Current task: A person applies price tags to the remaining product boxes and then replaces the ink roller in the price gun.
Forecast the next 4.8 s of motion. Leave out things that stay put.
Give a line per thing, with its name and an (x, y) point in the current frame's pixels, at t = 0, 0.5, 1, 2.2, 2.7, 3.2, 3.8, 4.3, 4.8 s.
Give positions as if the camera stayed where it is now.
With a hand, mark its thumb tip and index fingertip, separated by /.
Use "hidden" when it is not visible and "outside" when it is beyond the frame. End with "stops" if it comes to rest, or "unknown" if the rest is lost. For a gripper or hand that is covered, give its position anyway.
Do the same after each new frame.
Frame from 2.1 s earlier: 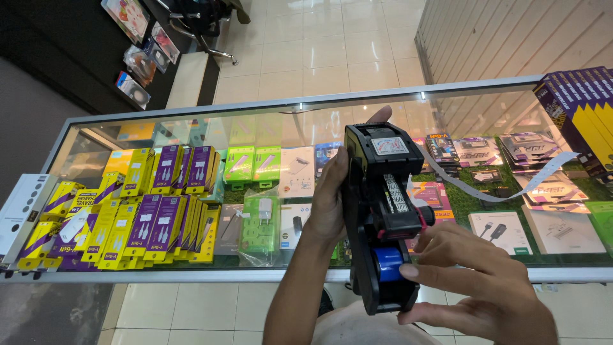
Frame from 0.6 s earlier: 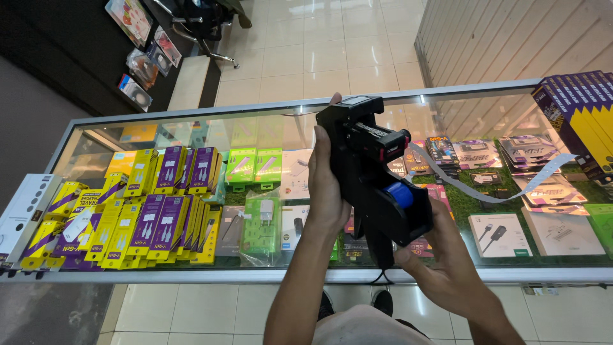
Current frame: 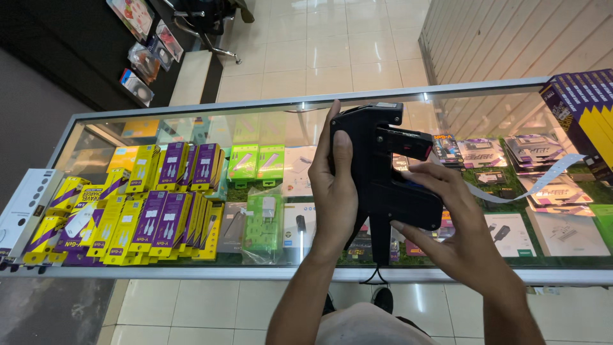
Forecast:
black price gun: (381, 177) (379, 175) (387, 170) (512, 176) (490, 219) (498, 213) (526, 224) stops
bunch of long purple and yellow boxes: (589, 121) (589, 121) (589, 121) (589, 121) (589, 121) (589, 121) (589, 121) outside outside
crumpled white label paper: hidden hidden hidden (432, 200) (436, 175) (505, 150) (524, 148) stops
curved strip of label backing: (434, 154) (434, 154) (434, 154) (434, 154) (456, 131) (470, 118) (525, 95) stops
left hand: (341, 140)/(337, 110) (340, 139)/(336, 116) (344, 146)/(337, 133) (397, 216)/(422, 203) (405, 180)/(424, 168) (487, 151)/(511, 144) (555, 156)/(588, 130) outside/(546, 106) (606, 132)/(591, 123)
right hand: (397, 231)/(407, 182) (394, 223)/(399, 180) (407, 210)/(405, 159) (536, 203)/(558, 160) (528, 240)/(516, 190) (536, 228)/(531, 207) (592, 213)/(595, 194) outside outside

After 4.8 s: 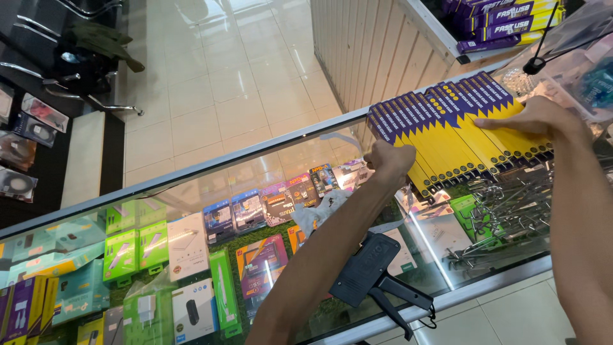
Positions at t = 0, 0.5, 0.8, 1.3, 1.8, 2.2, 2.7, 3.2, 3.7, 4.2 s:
bunch of long purple and yellow boxes: (456, 129) (457, 128) (457, 128) (460, 129) (459, 128) (453, 125) (446, 118) (439, 124) (442, 132) (436, 126)
left hand: (414, 157)/(403, 150) (418, 158)/(402, 150) (413, 152)/(402, 151) (436, 155)/(400, 144) (441, 145)/(418, 146) (430, 148)/(391, 136) (440, 140)/(409, 122) (429, 138)/(379, 135) (430, 145)/(406, 141) (428, 146)/(405, 140)
right hand: (472, 128)/(524, 127) (480, 127)/(507, 123) (478, 122)/(527, 106) (487, 122)/(530, 103) (484, 127)/(503, 126) (483, 130)/(481, 124) (473, 125)/(471, 104) (472, 129)/(469, 129) (460, 132)/(462, 136) (457, 134)/(459, 132)

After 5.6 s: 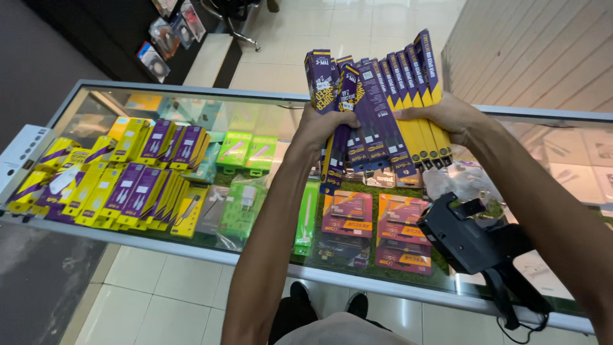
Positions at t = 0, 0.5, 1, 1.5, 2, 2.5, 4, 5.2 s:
bunch of long purple and yellow boxes: (375, 115) (335, 139) (331, 156) (326, 159) (327, 160) (318, 156) (323, 155) (329, 154)
left hand: (371, 126)/(345, 114) (322, 155)/(305, 147) (315, 163)/(284, 153) (297, 163)/(271, 139) (289, 142)/(268, 136) (277, 154)/(271, 140) (304, 164)/(293, 145) (308, 152)/(286, 138)
right hand: (395, 127)/(405, 116) (348, 153)/(359, 144) (339, 157)/(356, 164) (359, 137)/(386, 165) (358, 140)/(390, 160) (314, 184)/(326, 155) (313, 209)/(335, 167) (318, 168)/(332, 150)

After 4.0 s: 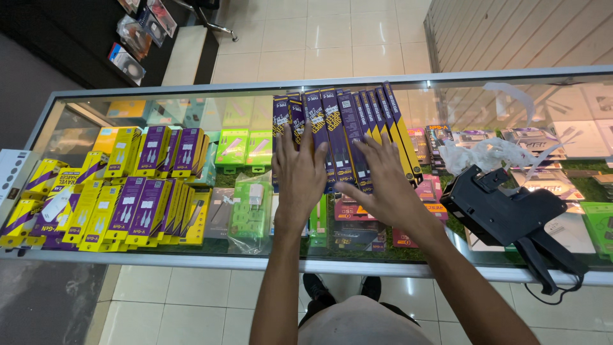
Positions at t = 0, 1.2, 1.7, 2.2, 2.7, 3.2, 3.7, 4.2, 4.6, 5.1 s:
left hand: (324, 147)/(310, 128) (325, 135)/(301, 121) (319, 140)/(313, 122) (329, 216)/(329, 167) (330, 195)/(339, 169) (327, 191)/(325, 171) (331, 185)/(330, 173) (328, 156)/(282, 142) (350, 160)/(291, 131) (340, 160)/(290, 130)
right hand: (335, 193)/(356, 149) (336, 151)/(350, 131) (330, 157)/(346, 112) (328, 160)/(341, 122) (341, 153)/(353, 118) (358, 148)/(364, 111) (360, 138)/(370, 114) (362, 136)/(374, 117) (353, 147)/(392, 124) (362, 169)/(386, 127)

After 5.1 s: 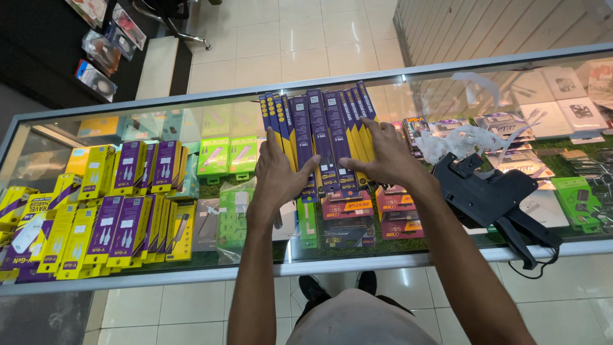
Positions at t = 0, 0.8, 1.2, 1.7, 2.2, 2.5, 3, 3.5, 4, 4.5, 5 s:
left hand: (321, 160)/(269, 134) (315, 158)/(264, 136) (336, 159)/(278, 137) (352, 169)/(318, 135) (369, 183)/(354, 157) (342, 193)/(301, 157) (324, 216)/(306, 173) (322, 231)/(323, 195) (359, 255)/(392, 253) (372, 282)/(404, 278) (367, 274)/(389, 269)
right hand: (343, 167)/(363, 124) (368, 157)/(382, 134) (366, 153)/(384, 140) (364, 169)/(382, 139) (387, 165)/(399, 131) (366, 192)/(368, 161) (335, 192)/(356, 167) (340, 213)/(349, 193) (415, 263)/(405, 255) (439, 312)/(424, 272) (411, 304)/(408, 273)

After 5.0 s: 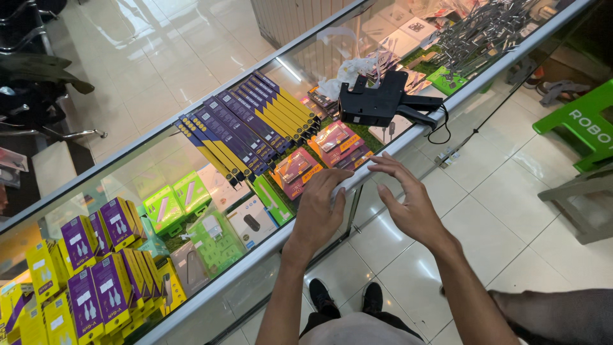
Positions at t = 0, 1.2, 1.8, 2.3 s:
right hand: (383, 191)/(369, 172) (368, 198)/(357, 175) (367, 199)/(356, 175) (368, 201)/(362, 167)

